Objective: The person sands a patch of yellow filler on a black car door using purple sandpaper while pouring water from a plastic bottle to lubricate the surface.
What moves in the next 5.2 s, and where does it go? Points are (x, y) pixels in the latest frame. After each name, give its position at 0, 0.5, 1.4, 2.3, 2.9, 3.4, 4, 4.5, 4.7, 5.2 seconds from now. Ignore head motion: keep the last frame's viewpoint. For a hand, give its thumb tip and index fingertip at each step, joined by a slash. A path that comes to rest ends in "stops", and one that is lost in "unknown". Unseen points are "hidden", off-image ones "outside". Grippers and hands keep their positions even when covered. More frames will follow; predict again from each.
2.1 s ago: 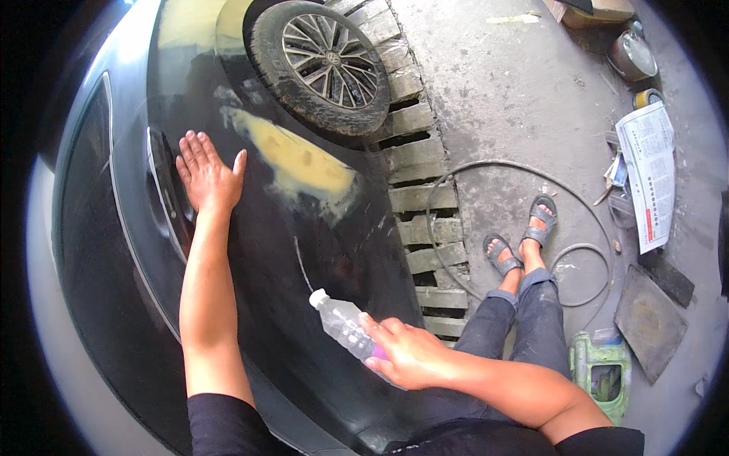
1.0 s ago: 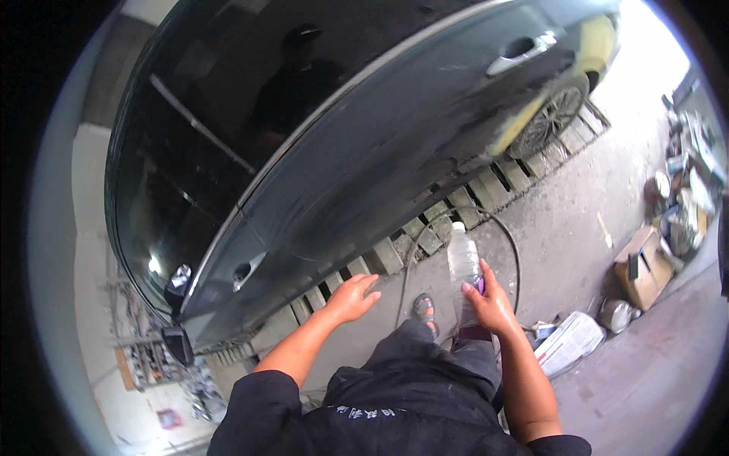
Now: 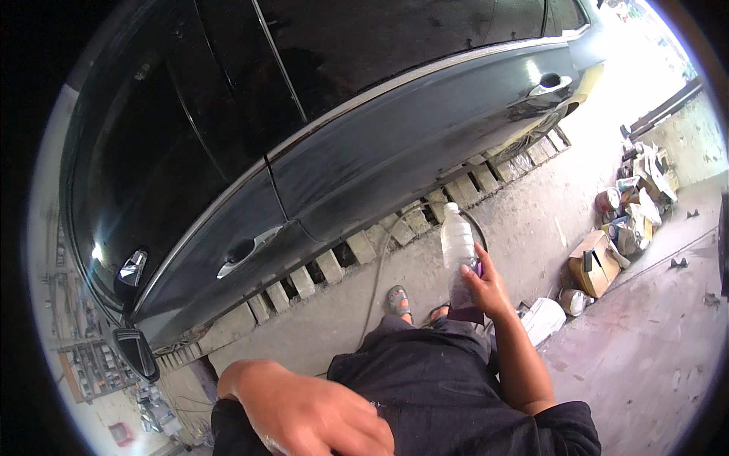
clear plastic water bottle: (460, 255) (458, 263) (326, 305) (300, 307) (296, 303) (300, 298) (301, 296) (285, 292) (245, 245) (214, 184)
purple sandpaper sheet: (478, 269) (476, 280) (344, 322) (304, 318) (298, 316) (301, 313) (307, 312) (297, 306) (326, 298) (314, 220)
left hand: outside outside (324, 207)/(341, 169) (329, 200)/(350, 171) (328, 197)/(350, 166) (306, 212)/(326, 177) unknown
right hand: (462, 268)/(474, 245) (460, 280)/(472, 256) (325, 323)/(348, 290) (299, 324)/(315, 296) (294, 323)/(311, 297) (294, 320)/(312, 292) (297, 316)/(318, 290) (285, 304)/(309, 275) (331, 283)/(347, 256) (290, 229)/(299, 199)

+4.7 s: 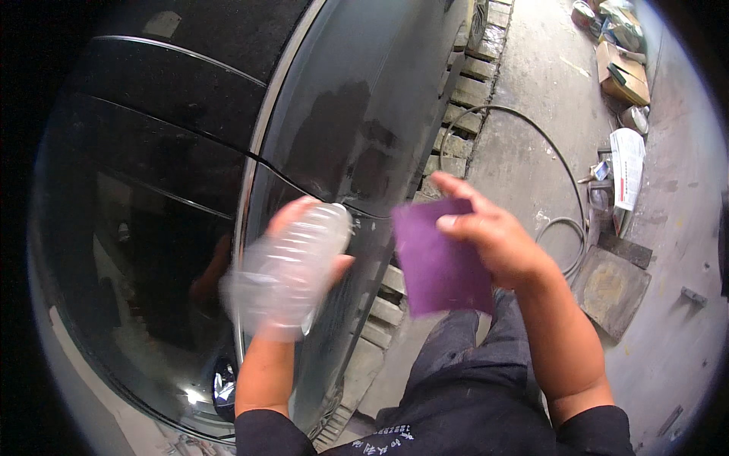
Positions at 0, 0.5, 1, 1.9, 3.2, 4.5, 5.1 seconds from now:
clear plastic water bottle: (287, 271) (193, 227) (199, 213) (199, 216) (188, 223) (194, 228) (199, 216)
purple sandpaper sheet: (441, 258) (354, 189) (376, 125) (354, 189) (338, 126) (348, 193) (378, 109)
left hand: (340, 263)/(297, 208) (227, 246)/(189, 172) (234, 232)/(195, 165) (220, 231)/(188, 170) (215, 228)/(174, 177) (222, 241)/(173, 188) (227, 236)/(176, 175)
right hand: (434, 228)/(423, 189) (335, 222)/(319, 180) (340, 181)/(338, 127) (331, 231)/(317, 182) (300, 175)/(297, 119) (323, 233)/(308, 189) (332, 152)/(335, 104)

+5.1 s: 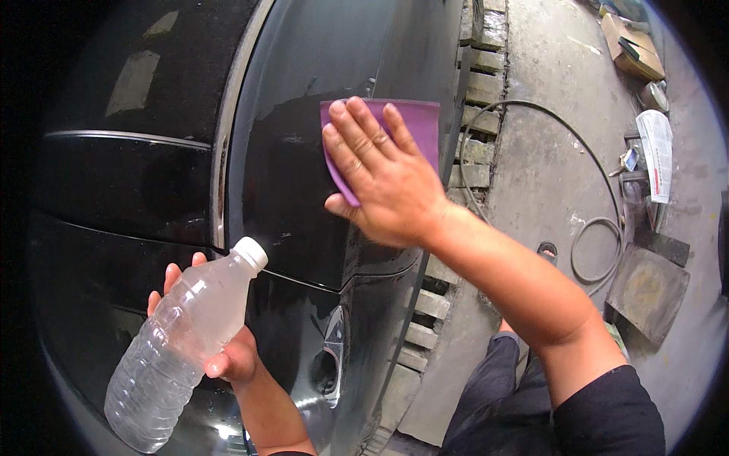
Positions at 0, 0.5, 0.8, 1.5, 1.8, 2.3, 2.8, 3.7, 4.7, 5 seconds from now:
clear plastic water bottle: (180, 344) (180, 346) (179, 350) (178, 349) (181, 346) (177, 344) (173, 340) (271, 377) (399, 335) (405, 376)
purple sandpaper sheet: (382, 148) (367, 265) (358, 215) (347, 196) (388, 153) (419, 91) (393, 218) (407, 300) (434, 354) (435, 386)
left hand: (215, 377)/(147, 287) (214, 382)/(146, 289) (217, 378)/(145, 292) (221, 368)/(147, 289) (221, 372)/(147, 290) (221, 372)/(146, 286) (208, 377)/(141, 286) (328, 353)/(230, 288) (336, 111)/(291, 51) (317, 191)/(273, 129)
right hand: (329, 218)/(321, 151) (333, 311)/(311, 255) (319, 259)/(307, 190) (306, 261)/(293, 190) (333, 227)/(328, 157) (364, 120)/(386, 60) (367, 245)/(360, 186) (400, 324)/(396, 281) (420, 320)/(384, 249) (414, 370)/(389, 308)

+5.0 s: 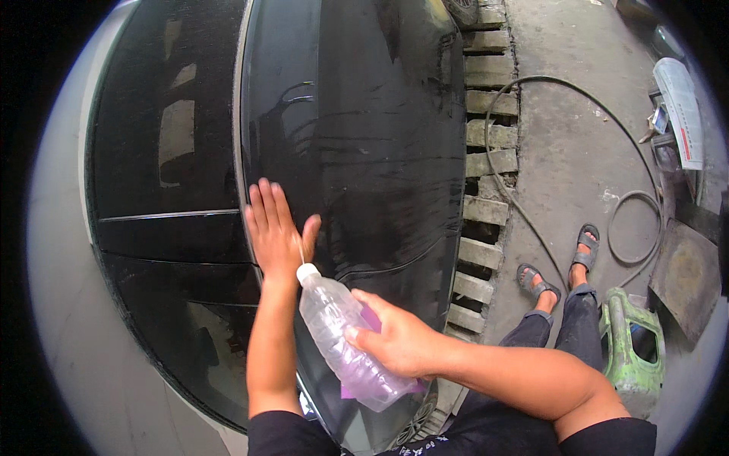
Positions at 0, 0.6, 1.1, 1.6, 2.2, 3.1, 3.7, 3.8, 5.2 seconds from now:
clear plastic water bottle: (351, 340) (334, 315) (334, 340) (352, 300) (349, 315) (226, 315) (231, 311) stops
purple sandpaper sheet: (374, 351) (360, 333) (360, 354) (365, 322) (364, 308) (293, 198) (290, 207) (289, 190) (273, 142)
left hand: (315, 217)/(275, 185) (307, 152)/(261, 126) (325, 253)/(273, 233) (327, 187)/(271, 171) (351, 309)/(316, 286) (263, 311)/(218, 263) (269, 311)/(227, 264) (269, 309)/(225, 264) (266, 300)/(217, 268)
right hand: (344, 334)/(354, 295) (330, 306)/(341, 264) (324, 332)/(336, 296) (340, 294)/(348, 264) (325, 317)/(348, 269) (286, 239)/(268, 196) (274, 238)/(264, 194) (272, 225)/(264, 179) (262, 163)/(266, 115)

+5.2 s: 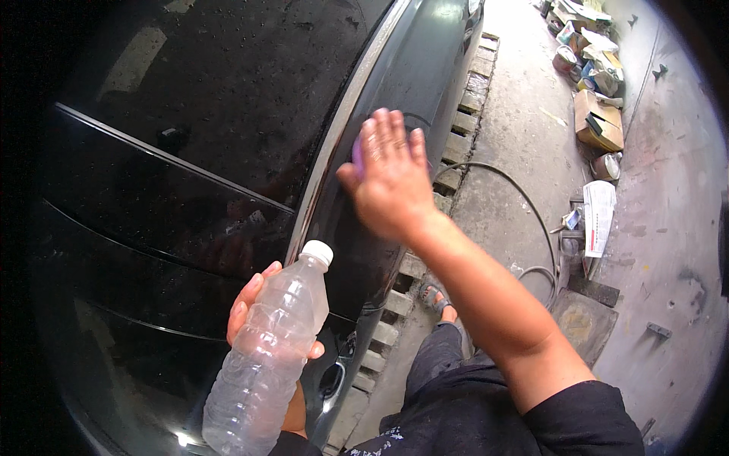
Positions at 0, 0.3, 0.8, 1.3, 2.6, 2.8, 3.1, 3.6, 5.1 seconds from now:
clear plastic water bottle: (268, 351) (323, 354) (394, 342) (422, 302) (439, 365) (432, 368) (430, 370) (423, 368) (429, 321)
purple sandpaper sheet: (367, 154) (398, 204) (406, 314) (433, 272) (438, 344) (429, 347) (423, 348) (417, 348) (427, 312)
left hand: (327, 340)/(243, 287) (359, 328)/(290, 317) (366, 324)/(368, 294) (371, 197)/(352, 138) (399, 145)/(414, 105) (373, 239)/(386, 203) (357, 294)/(368, 250) (367, 301)/(378, 271) (396, 250)/(403, 227)
right hand: (342, 169)/(370, 121) (391, 266)/(403, 204) (389, 350)/(394, 282) (420, 301)/(414, 225) (442, 364)/(431, 309) (436, 366)/(423, 319) (433, 365)/(416, 327) (426, 363)/(412, 330) (430, 321)/(424, 301)

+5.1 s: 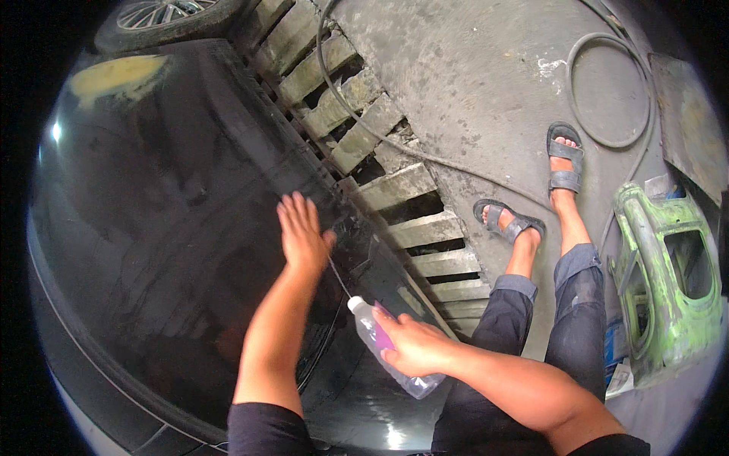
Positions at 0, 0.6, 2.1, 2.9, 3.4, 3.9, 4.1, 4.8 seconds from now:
clear plastic water bottle: (394, 348) (418, 334) (397, 323) (327, 431) (50, 284) hidden hidden hidden
purple sandpaper sheet: (385, 333) (408, 320) (381, 308) (274, 402) (55, 292) hidden hidden hidden
left hand: (332, 232)/(310, 200) (380, 255)/(370, 226) (347, 246)/(339, 211) (168, 317)/(127, 303) (72, 219)/(54, 206) unknown
right hand: (387, 354)/(381, 308) (412, 340)/(406, 302) (386, 330)/(379, 285) (292, 434)/(273, 382) (52, 301)/(58, 276) unknown

